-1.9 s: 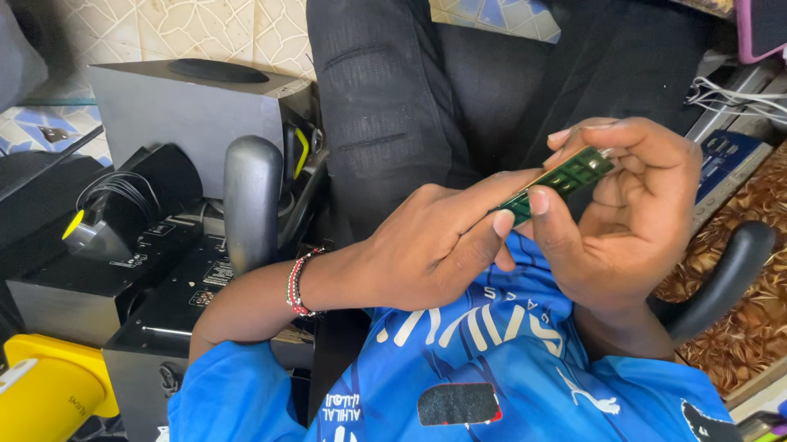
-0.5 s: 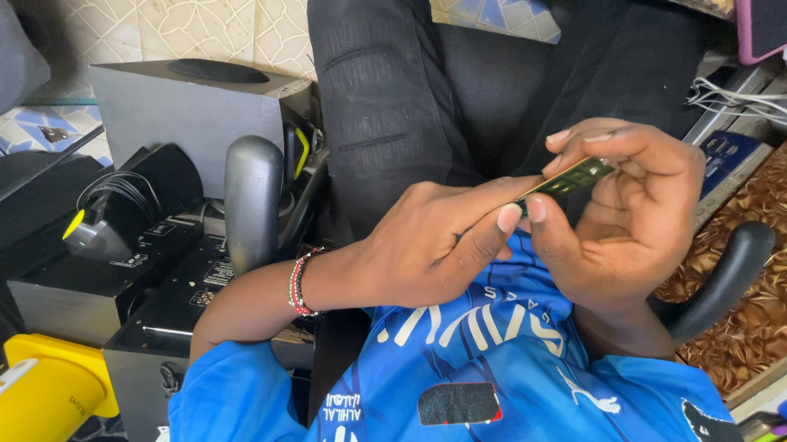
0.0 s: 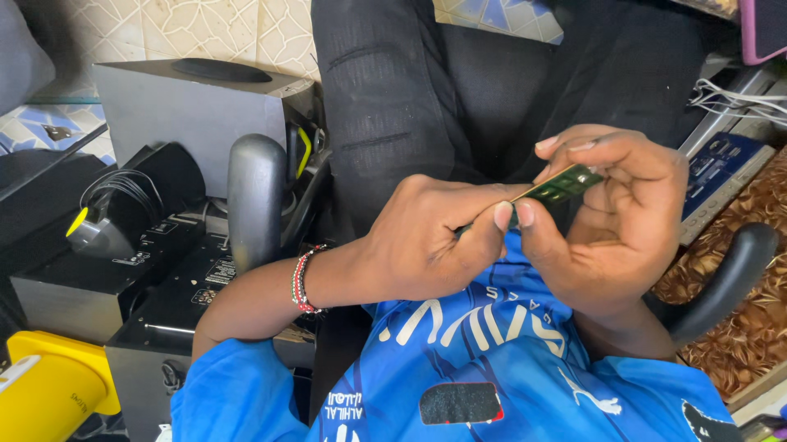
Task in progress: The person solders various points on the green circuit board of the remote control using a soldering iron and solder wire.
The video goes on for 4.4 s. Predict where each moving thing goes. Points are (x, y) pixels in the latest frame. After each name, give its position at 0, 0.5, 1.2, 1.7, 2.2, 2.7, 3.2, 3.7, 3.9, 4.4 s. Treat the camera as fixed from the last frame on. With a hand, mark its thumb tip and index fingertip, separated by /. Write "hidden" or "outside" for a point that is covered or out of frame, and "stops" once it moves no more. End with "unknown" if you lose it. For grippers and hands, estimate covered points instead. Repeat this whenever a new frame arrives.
green circuit board: (531, 198) (531, 208) (508, 198) (464, 178) (485, 196) (505, 166) stops
soldering iron: hidden hidden hidden hidden hidden (714, 285) (689, 274) stops
left hand: (508, 210)/(543, 213) (508, 212)/(528, 233) (507, 189)/(534, 202) (467, 136)/(508, 168) (485, 161)/(511, 210) (483, 160)/(509, 201) (482, 168)/(468, 217) (481, 166)/(464, 216) (478, 167)/(468, 213) (479, 167)/(482, 208)
right hand: (523, 198)/(588, 155) (540, 201)/(594, 159) unknown

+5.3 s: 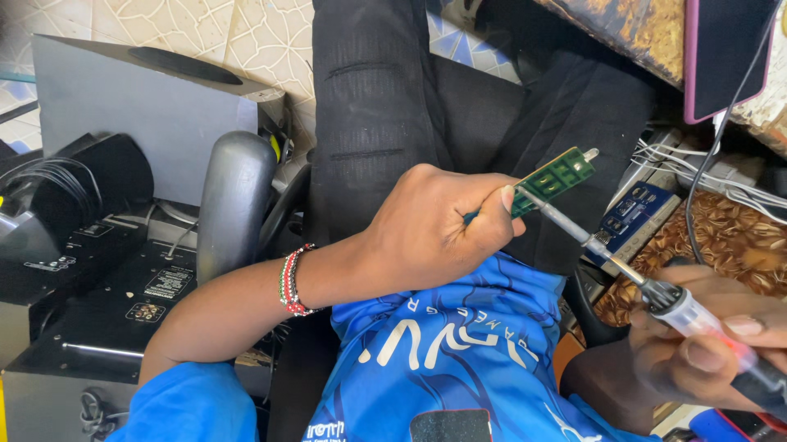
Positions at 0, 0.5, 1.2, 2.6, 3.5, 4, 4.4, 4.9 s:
green circuit board: (526, 193) (525, 193) (528, 199) (559, 342) (572, 367) (559, 359) stops
soldering iron: (669, 303) (669, 303) (701, 308) (749, 280) (767, 316) (742, 298) (756, 309) (747, 302)
left hand: (509, 193)/(509, 229) (508, 193)/(496, 234) (514, 191)/(488, 246) (567, 400)/(603, 351) (548, 375)/(558, 381) (535, 369)/(552, 382) (542, 380)/(554, 384) (543, 374)/(548, 384)
right hand: (715, 341)/(719, 331) (717, 342)/(721, 333) (739, 346)/(722, 333) (621, 287)/(617, 288) (626, 346)/(766, 381) (699, 351)/(623, 304) (615, 340)/(752, 370) (624, 339)/(727, 351)

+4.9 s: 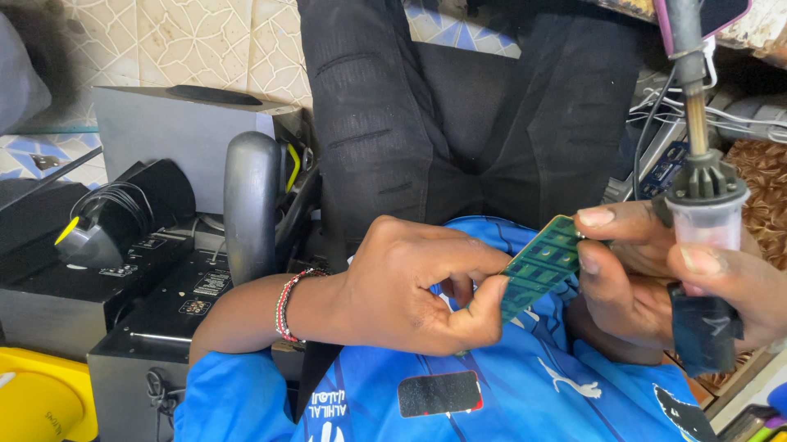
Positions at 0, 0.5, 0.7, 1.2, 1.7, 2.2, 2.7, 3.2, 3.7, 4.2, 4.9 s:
left hand: (498, 281)/(503, 289) (479, 288)/(514, 281) (481, 290)/(517, 283) (484, 292)/(521, 283) (493, 297)/(520, 284) (496, 299)/(519, 286) (492, 299)/(517, 288) (490, 301)/(525, 282) (491, 302)/(522, 284) (489, 298)/(523, 282) (499, 305)/(520, 284)
right hand: (606, 262)/(681, 238) (648, 253)/(594, 223) (630, 258)/(599, 213) (678, 245)/(595, 222) (676, 247)/(595, 226) (658, 256)/(594, 228) (607, 270)/(627, 212) (612, 272)/(616, 214) (612, 281)/(655, 231) (629, 276)/(606, 222) (653, 255)/(581, 222)

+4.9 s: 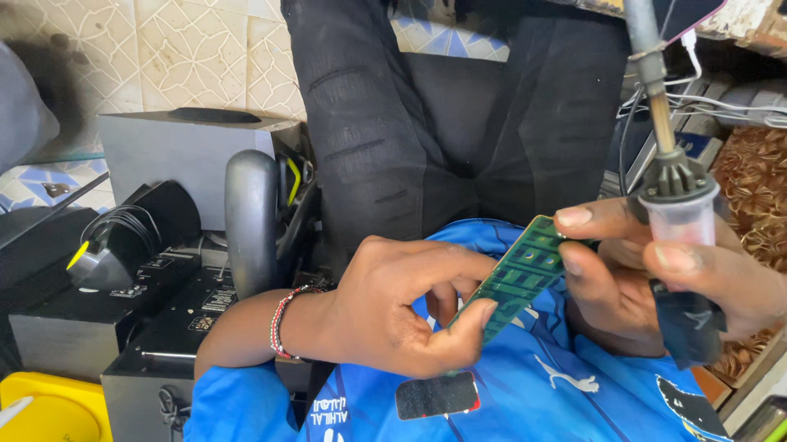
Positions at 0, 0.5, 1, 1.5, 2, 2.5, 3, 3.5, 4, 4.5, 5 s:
soldering iron: (679, 194) (656, 188) (664, 193) (666, 193) (665, 195) (663, 196) (665, 201) (665, 216) (706, 221) (713, 211) (700, 189)
left hand: (485, 305)/(504, 283) (505, 308)/(508, 280) (506, 306)/(506, 280) (506, 307)/(509, 279) (506, 306)/(507, 282) (505, 308)/(507, 284) (507, 308)/(509, 284) (507, 313)/(507, 288) (509, 314)/(512, 297) (506, 309)/(507, 295) (499, 301)/(497, 281)
right hand: (637, 248)/(566, 219) (635, 246)/(555, 212) (634, 253)/(557, 216) (638, 254)/(553, 220) (638, 254)/(555, 222) (641, 256)/(558, 220) (639, 260)/(558, 223) (652, 267)/(581, 224) (679, 278)/(589, 226) (688, 267)/(588, 222) (671, 249)/(570, 214)

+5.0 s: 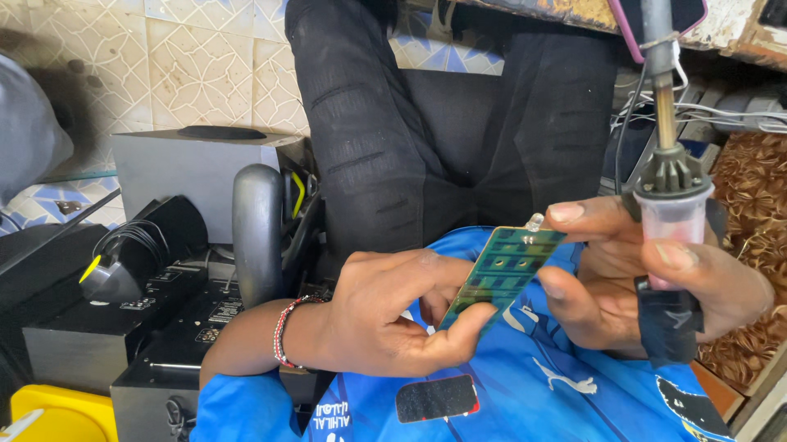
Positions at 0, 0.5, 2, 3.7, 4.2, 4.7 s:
green circuit board: (492, 287) (493, 287) (495, 275) (488, 216) (416, 92) (405, 82)
soldering iron: (673, 190) (668, 188) (671, 151) (774, 146) hidden hidden
left hand: (488, 302)/(484, 282) (490, 302)/(486, 279) (477, 308)/(490, 268) (466, 245)/(482, 198) (416, 108)/(417, 88) (404, 96)/(401, 83)
right hand: (649, 249)/(555, 218) (648, 242)/(553, 215) (547, 234)/(662, 194) (771, 178)/(626, 166) unknown

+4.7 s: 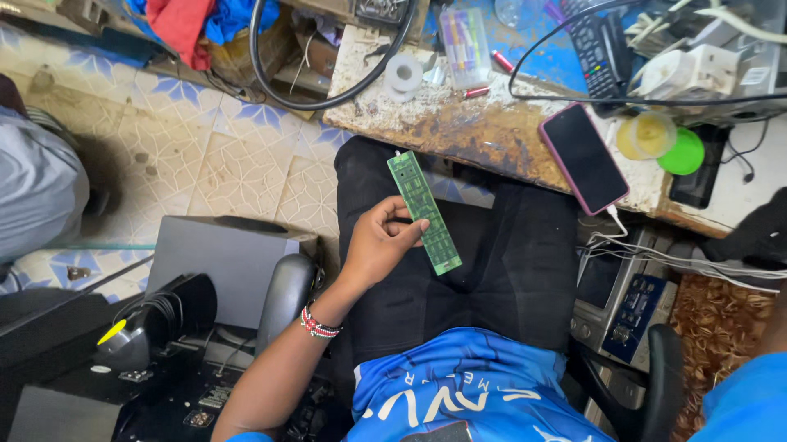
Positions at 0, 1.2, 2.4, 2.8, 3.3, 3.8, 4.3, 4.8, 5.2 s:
green circuit board: (424, 212) (457, 118) (458, 117) (458, 117) (458, 117) (447, 108) (461, 154) (462, 181) (467, 182)
left hand: (424, 222)/(422, 213) (400, 133)/(414, 160) (418, 165)/(422, 159) (426, 163)/(421, 160) (401, 148)/(396, 156) (409, 137)/(398, 161) (396, 141)/(381, 163) (375, 120)/(391, 154) (380, 125)/(389, 159)
right hand: (651, 257)/(677, 206) (476, 164)/(488, 144) (455, 189)/(460, 185) (449, 192)/(461, 181) (485, 155)/(496, 144) (469, 144)/(489, 109) (500, 144)/(516, 143) (521, 180)/(531, 184) (520, 179)/(531, 209)

